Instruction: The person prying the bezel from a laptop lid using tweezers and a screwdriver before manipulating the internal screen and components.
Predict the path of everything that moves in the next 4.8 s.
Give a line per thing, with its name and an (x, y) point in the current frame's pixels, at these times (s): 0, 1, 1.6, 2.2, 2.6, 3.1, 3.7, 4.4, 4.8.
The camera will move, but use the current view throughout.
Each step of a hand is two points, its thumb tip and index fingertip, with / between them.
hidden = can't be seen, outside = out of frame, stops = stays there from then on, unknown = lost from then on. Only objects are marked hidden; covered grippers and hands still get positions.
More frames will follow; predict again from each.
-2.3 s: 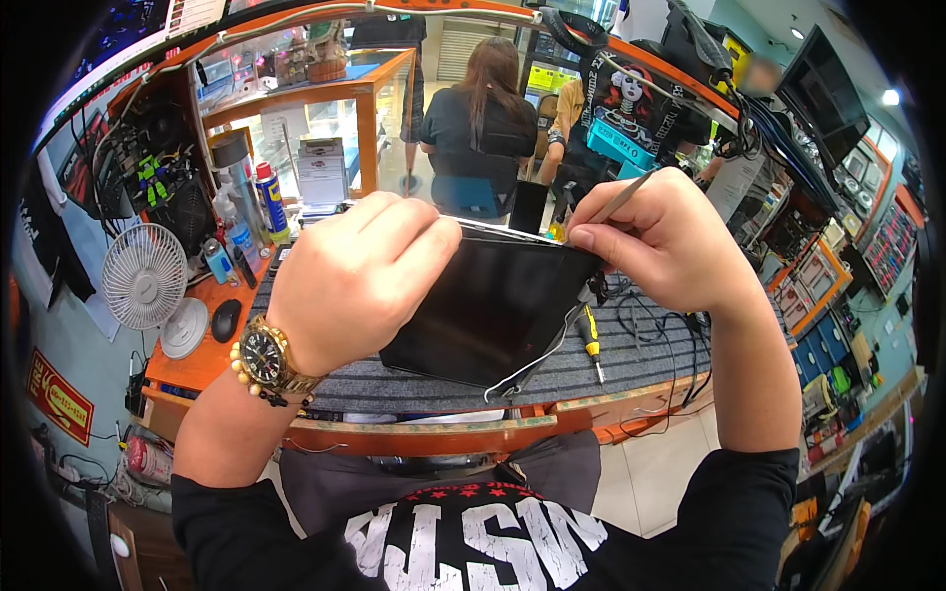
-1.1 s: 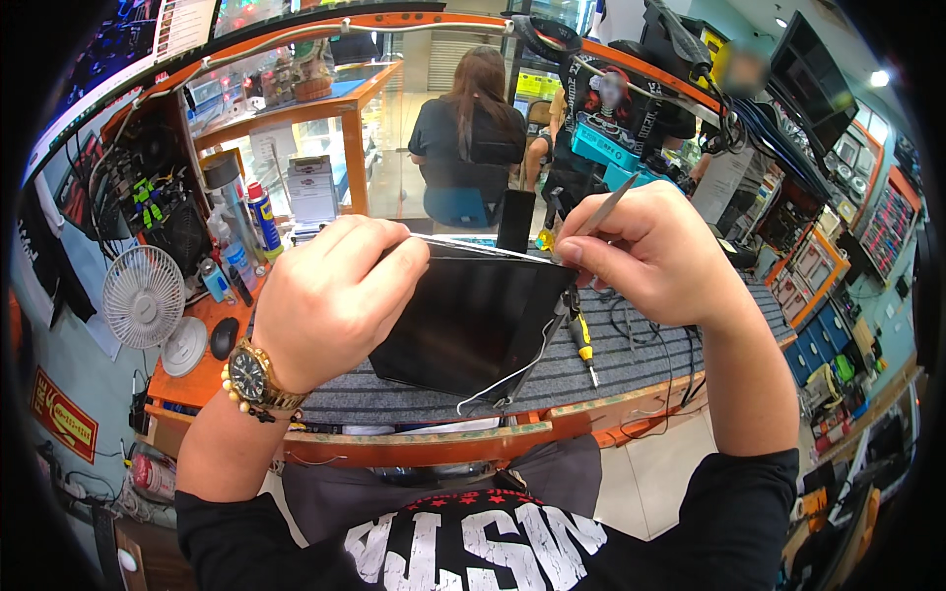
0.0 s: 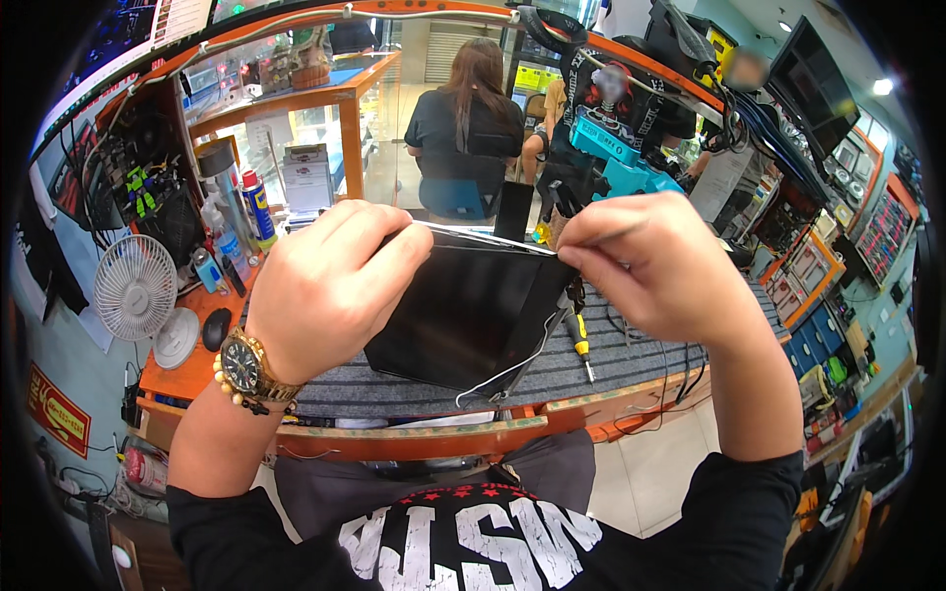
black laptop lid with screen: (461, 310) (464, 305) (471, 307) (475, 300) (477, 292) stops
metal tweezers: (600, 241) (640, 245) (641, 287) (620, 299) (617, 273) (613, 284) (613, 278) (615, 281) (614, 292)
left hand: (408, 258)/(416, 239) (404, 263)/(411, 245) (407, 259)/(413, 242) (406, 233)/(409, 220) (420, 229)/(425, 218) stops
right hand: (575, 262)/(580, 257) (601, 262)/(593, 267) (596, 273)/(592, 268) (580, 281)/(571, 274) (588, 261)/(573, 248) (584, 270)/(577, 256) (590, 267)/(576, 253) (590, 260)/(578, 243) (582, 264)/(576, 252)

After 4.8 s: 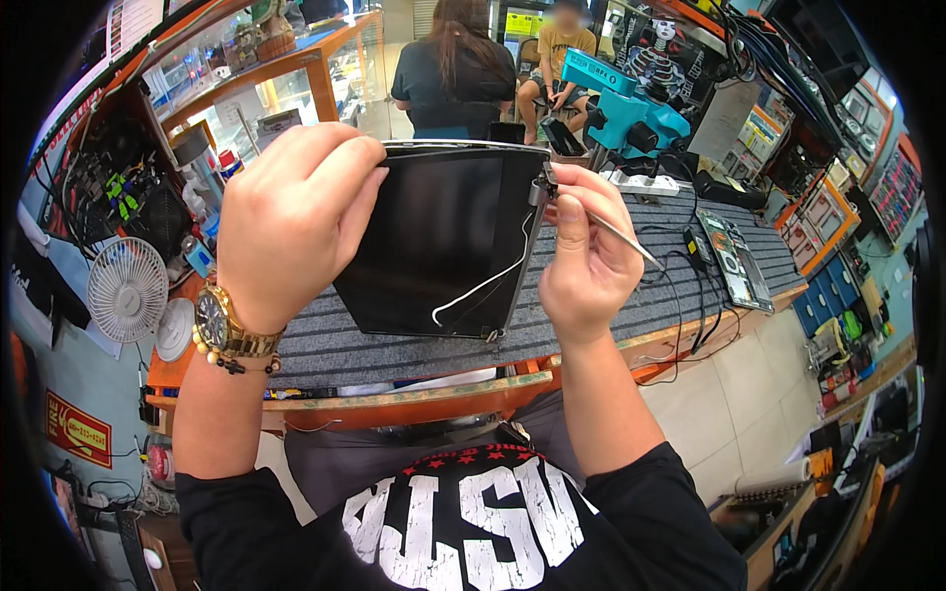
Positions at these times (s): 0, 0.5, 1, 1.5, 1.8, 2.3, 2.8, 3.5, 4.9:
black laptop lid with screen: (435, 238) (430, 241) (407, 247) (438, 222) (437, 241) (442, 301) (436, 300) (426, 302) (416, 303)
metal tweezers: (609, 229) (615, 208) (584, 170) (641, 165) (682, 219) (584, 226) (550, 226) hidden (518, 219)
left hand: (373, 169)/(373, 155) (367, 170)/(367, 153) (331, 184)/(321, 153) (357, 238)/(371, 235) (388, 214)/(369, 218) (425, 279)/(388, 261) (427, 275)/(386, 256) (432, 281)/(387, 257) (437, 277)/(392, 258)
right hand: (569, 197)/(560, 183) (580, 192)/(570, 178) (517, 171)/(506, 161) (588, 160)/(568, 153) (661, 212)/(649, 211) (550, 248)/(548, 249) (521, 247)/(517, 245) (506, 266)/(509, 260) (483, 244)/(482, 243)

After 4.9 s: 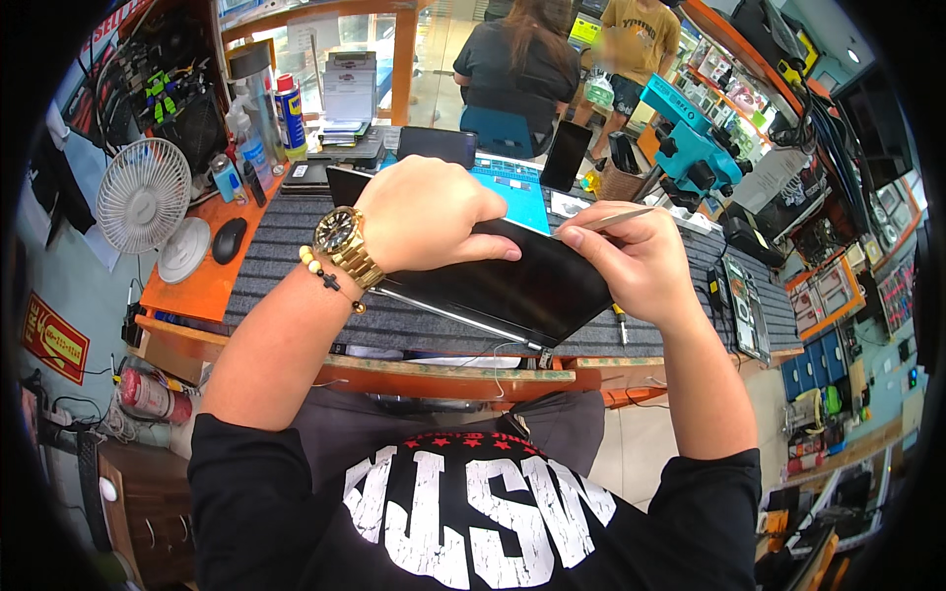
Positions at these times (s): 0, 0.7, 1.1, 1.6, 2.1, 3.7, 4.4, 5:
black laptop lid with screen: (480, 276) (483, 276) (482, 273) (480, 272) (479, 274) (476, 273) (467, 259) (460, 261)
metal tweezers: (609, 222) (593, 233) (572, 207) (572, 194) (544, 199) hidden (522, 180) (498, 169)
left hand: (510, 255)/(464, 225) (509, 254)/(469, 222) (507, 252)/(466, 221) (510, 249)/(470, 219) (507, 252)/(482, 220) (513, 252)/(468, 221) (411, 213)/(380, 169) (419, 216)/(375, 170)
right hand: (572, 236)/(567, 234) (564, 239)/(565, 234) (547, 227)/(545, 226) (542, 214)/(541, 213) (519, 214)/(517, 209) (522, 222)/(525, 220) (489, 202)/(493, 201) (480, 207)/(482, 201)

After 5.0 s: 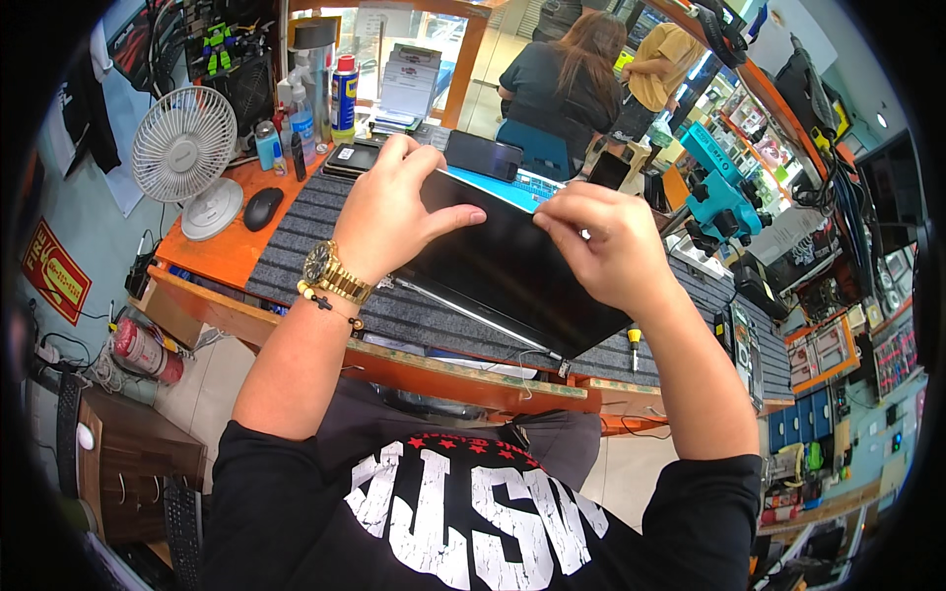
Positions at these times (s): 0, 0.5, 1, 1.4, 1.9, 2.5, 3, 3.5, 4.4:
metal tweezers: (563, 190) (546, 178) (529, 184) (556, 183) (560, 188) (532, 174) (537, 170) (542, 167) (507, 155)
left hand: (478, 219)/(442, 167) (475, 219)/(435, 153) (480, 221)/(430, 146) (487, 225)/(434, 163) (493, 226)/(437, 162) (492, 226)/(437, 157) stops
right hand: (544, 222)/(544, 216) (510, 194)/(512, 190) (499, 197)/(499, 191) (520, 195)/(521, 193) (526, 201)/(527, 202) (501, 190)/(503, 186) (474, 190)/(475, 183) (510, 186)/(513, 189) (478, 175)/(478, 169)

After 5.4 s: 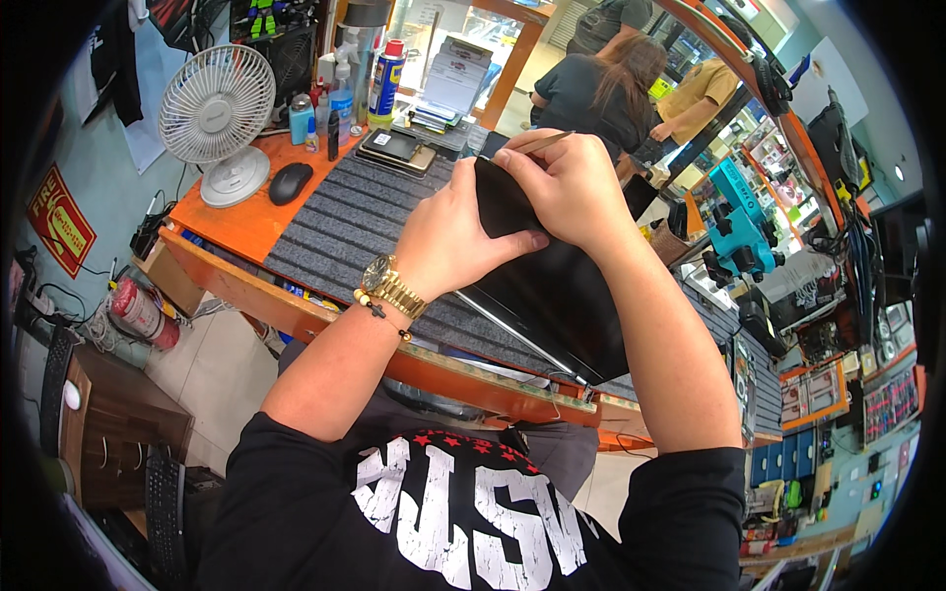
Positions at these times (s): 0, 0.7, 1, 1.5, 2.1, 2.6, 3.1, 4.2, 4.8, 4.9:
black laptop lid with screen: (542, 284) (538, 281) (541, 281) (541, 282) (544, 272) (610, 235) (648, 285) (649, 278) stops
metal tweezers: (537, 145) (531, 140) (528, 138) (535, 137) (544, 137) (784, 222) (771, 317) (773, 338) (785, 317) (785, 306)
left hand: (541, 244)/(472, 171) (538, 243)/(473, 172) (540, 243)/(478, 167) (536, 241)/(476, 172) (511, 197)/(511, 197) (669, 190)/(664, 156) (708, 293)/(708, 240) (709, 304)/(716, 261) stops
right hand: (507, 160)/(506, 153) (497, 165)/(499, 156) (499, 152)/(500, 151) (493, 164)/(493, 157) (523, 150)/(518, 147) (760, 191)/(739, 179) (758, 297)/(742, 287) (755, 303)/(759, 299) (757, 299)/(752, 298) (760, 295)/(748, 295)

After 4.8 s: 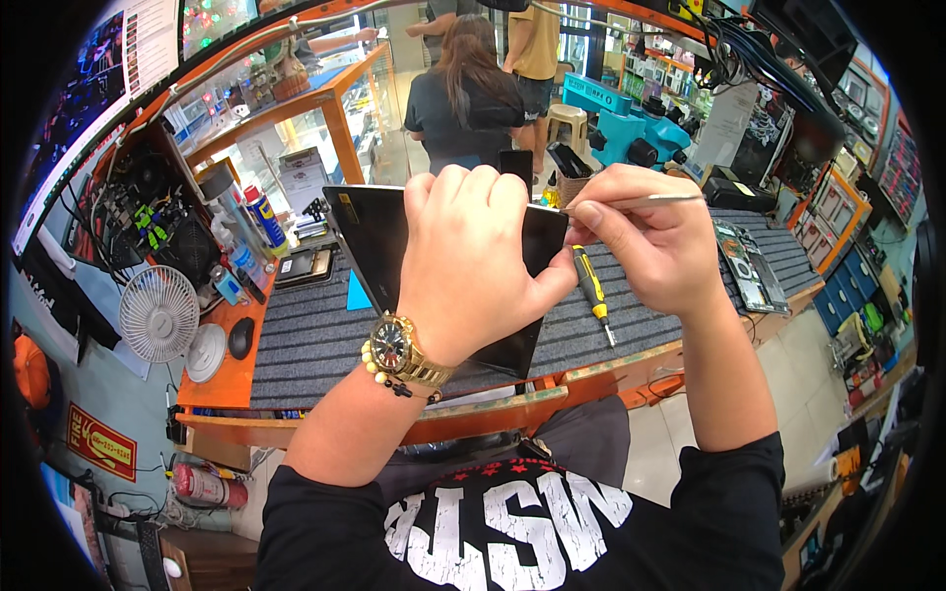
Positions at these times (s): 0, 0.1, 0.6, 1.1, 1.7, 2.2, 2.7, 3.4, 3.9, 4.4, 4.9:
metal tweezers: (639, 202) (631, 190) (622, 181) (615, 187) (604, 151) (620, 180) (634, 180) (631, 179) (621, 170) (607, 160) (585, 158)
left hand: (549, 248)/(519, 210) (549, 248)/(519, 209) (548, 247)/(520, 210) (550, 246)/(521, 210) (553, 243)/(522, 208) (551, 244)/(524, 212) (553, 246)/(525, 208) (553, 241)/(522, 206) (554, 239)/(523, 206) (552, 237)/(520, 206) (553, 237)/(525, 183)
right hand: (581, 212)/(577, 215) (580, 206)/(575, 213) (569, 205)/(571, 206) (572, 210)/(571, 202) (560, 184)/(568, 202) (572, 204)/(575, 200) (581, 199)/(576, 207) (584, 197)/(575, 211) (572, 189)/(575, 203) (569, 178)/(567, 203) (540, 176)/(544, 192)

